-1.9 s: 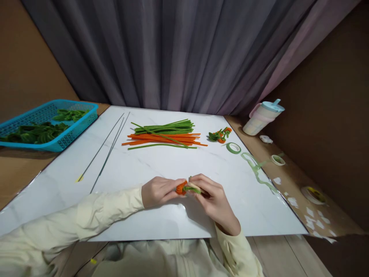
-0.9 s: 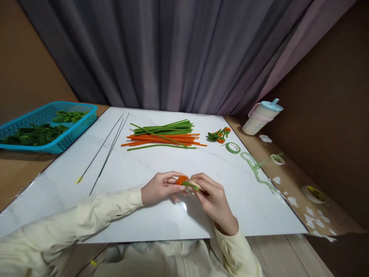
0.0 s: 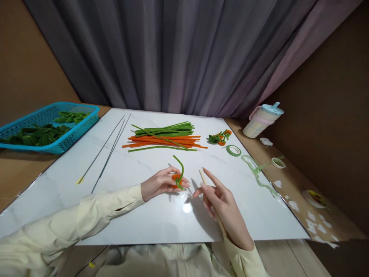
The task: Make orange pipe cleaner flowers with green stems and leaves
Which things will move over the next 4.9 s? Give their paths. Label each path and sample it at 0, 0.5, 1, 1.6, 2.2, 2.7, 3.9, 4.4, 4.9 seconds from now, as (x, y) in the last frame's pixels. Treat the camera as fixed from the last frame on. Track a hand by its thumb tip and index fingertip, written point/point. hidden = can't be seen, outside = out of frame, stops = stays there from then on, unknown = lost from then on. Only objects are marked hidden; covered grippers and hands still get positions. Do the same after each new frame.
wooden stick: (207, 189) (202, 214) (202, 214) (201, 212) (203, 213) (205, 218) (204, 216) (205, 215) (205, 213)
left hand: (179, 183)/(180, 175) (184, 192)/(184, 181) (182, 190)/(186, 180) (185, 191)/(187, 180) (184, 185)/(187, 179) (184, 185)/(189, 185) (185, 182)/(187, 181) (186, 180)/(187, 182) (187, 191)/(189, 183)
right hand: (203, 182)/(201, 169) (188, 190)/(182, 179) (188, 191)/(182, 179) (188, 193)/(182, 181) (188, 193)/(183, 180) (187, 193)/(178, 194) (189, 194)/(184, 183) (193, 198)/(180, 187) (191, 198)/(180, 184)

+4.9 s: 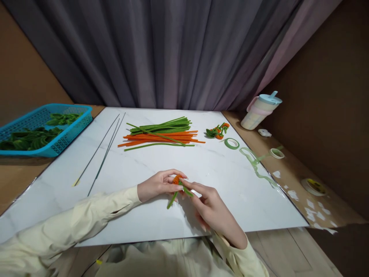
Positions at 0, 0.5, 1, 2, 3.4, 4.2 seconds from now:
orange pipe cleaner flower with green stem: (178, 181) (179, 179) (179, 180) (181, 188) (180, 180) (181, 182)
wooden stick: (203, 208) (201, 207) (210, 194) (207, 170) hidden (210, 171)
left hand: (183, 188)/(186, 179) (184, 184)/(189, 174) (181, 180)/(187, 175) (180, 182)/(186, 183) (180, 176)/(184, 172) (179, 181)/(187, 176)
right hand: (188, 194)/(177, 181) (186, 190)/(177, 182) (204, 181)/(201, 171) (185, 184)/(185, 189) (189, 178)/(183, 181) (207, 169)/(207, 169)

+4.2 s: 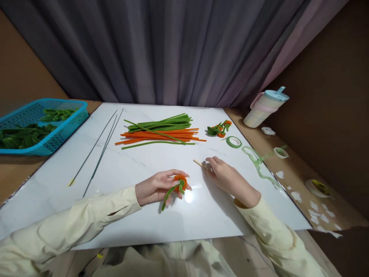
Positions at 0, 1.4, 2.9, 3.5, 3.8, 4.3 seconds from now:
orange pipe cleaner flower with green stem: (180, 184) (183, 184) (182, 192) (179, 185) (180, 191) (179, 185)
wooden stick: (211, 171) (209, 219) (209, 181) (213, 207) (202, 207) (195, 211)
left hand: (179, 183)/(187, 177) (183, 182)/(184, 178) (185, 191)/(186, 187) (181, 178)/(183, 179) (183, 181)/(185, 184) (181, 179)/(182, 179)
right hand: (208, 169)/(208, 169) (193, 202)/(189, 183) (199, 178)/(200, 181) (208, 194)/(194, 185) (197, 199)/(186, 190) (200, 198)/(188, 197)

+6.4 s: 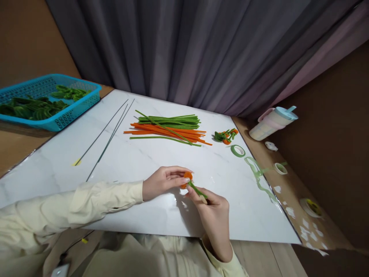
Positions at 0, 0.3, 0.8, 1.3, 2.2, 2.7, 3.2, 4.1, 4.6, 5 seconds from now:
orange pipe cleaner flower with green stem: (188, 180) (189, 180) (188, 179) (182, 170) (182, 169) (183, 171) (187, 172) (190, 174) (190, 174) (190, 180)
wooden stick: (204, 199) (203, 202) (199, 201) (219, 187) (216, 176) stops
left hand: (189, 181)/(192, 175) (189, 183)/(193, 177) (188, 182)/(192, 175) (182, 166)/(188, 166) (182, 163)/(185, 166) (184, 166)/(188, 164) (187, 170)/(189, 170) (188, 170)/(180, 182) (187, 169)/(185, 177) (191, 175)/(188, 183)
right hand: (190, 188)/(186, 195) (194, 193)/(186, 193) (197, 195)/(188, 195) (209, 186)/(209, 185) (184, 175)/(178, 158) (180, 176)/(177, 157) (178, 179)/(176, 156) (178, 180)/(181, 168) (177, 183)/(181, 168) (174, 194)/(172, 160)

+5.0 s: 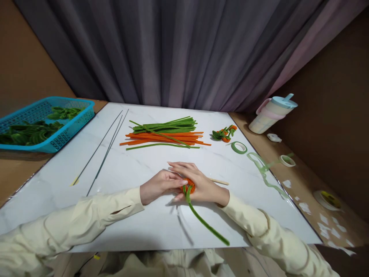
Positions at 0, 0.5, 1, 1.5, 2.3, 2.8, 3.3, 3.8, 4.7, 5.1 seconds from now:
orange pipe cleaner flower with green stem: (189, 187) (188, 185) (196, 182) (199, 180) (189, 172) (185, 175) (183, 172) (184, 175) (187, 181) (188, 182)
left hand: (188, 181)/(187, 190) (185, 176)/(185, 187) (179, 164)/(188, 179) (184, 171)/(191, 184) (182, 173)/(181, 167) (182, 176)/(180, 171) (181, 172)/(179, 172) (183, 176)/(177, 178) (181, 182)/(181, 180) (180, 183)/(184, 182)
right hand: (174, 203)/(168, 168) (174, 196)/(168, 172) (183, 178)/(181, 180) (188, 173)/(196, 182) (187, 158)/(184, 183) (185, 162)/(188, 192) (184, 176)/(181, 183) (186, 176)/(185, 179) (191, 184)/(189, 184) (191, 184)/(189, 185)

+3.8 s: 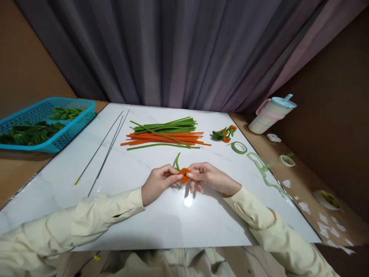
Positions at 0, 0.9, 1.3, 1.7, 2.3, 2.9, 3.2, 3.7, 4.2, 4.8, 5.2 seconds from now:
orange pipe cleaner flower with green stem: (184, 175) (188, 181) (189, 182) (188, 184) (187, 184) (184, 174) (184, 172) (183, 172) stops
left hand: (184, 176)/(178, 177) (181, 181)/(182, 179) (181, 183)/(185, 182) (182, 184)/(183, 185) (180, 182)/(183, 185) (184, 174)/(178, 182) (185, 174)/(180, 183) (183, 173)/(177, 184) (177, 174)/(176, 168) (178, 173)/(177, 169) (178, 174)/(179, 170)
right hand: (187, 176)/(186, 178) (192, 183)/(189, 183) (192, 184)/(190, 184) (191, 185)/(191, 186) (188, 185)/(189, 185) (187, 175)/(187, 176) (188, 166)/(184, 175) (188, 170)/(185, 174) (186, 175)/(185, 175) (185, 171)/(182, 170) (184, 173)/(180, 171)

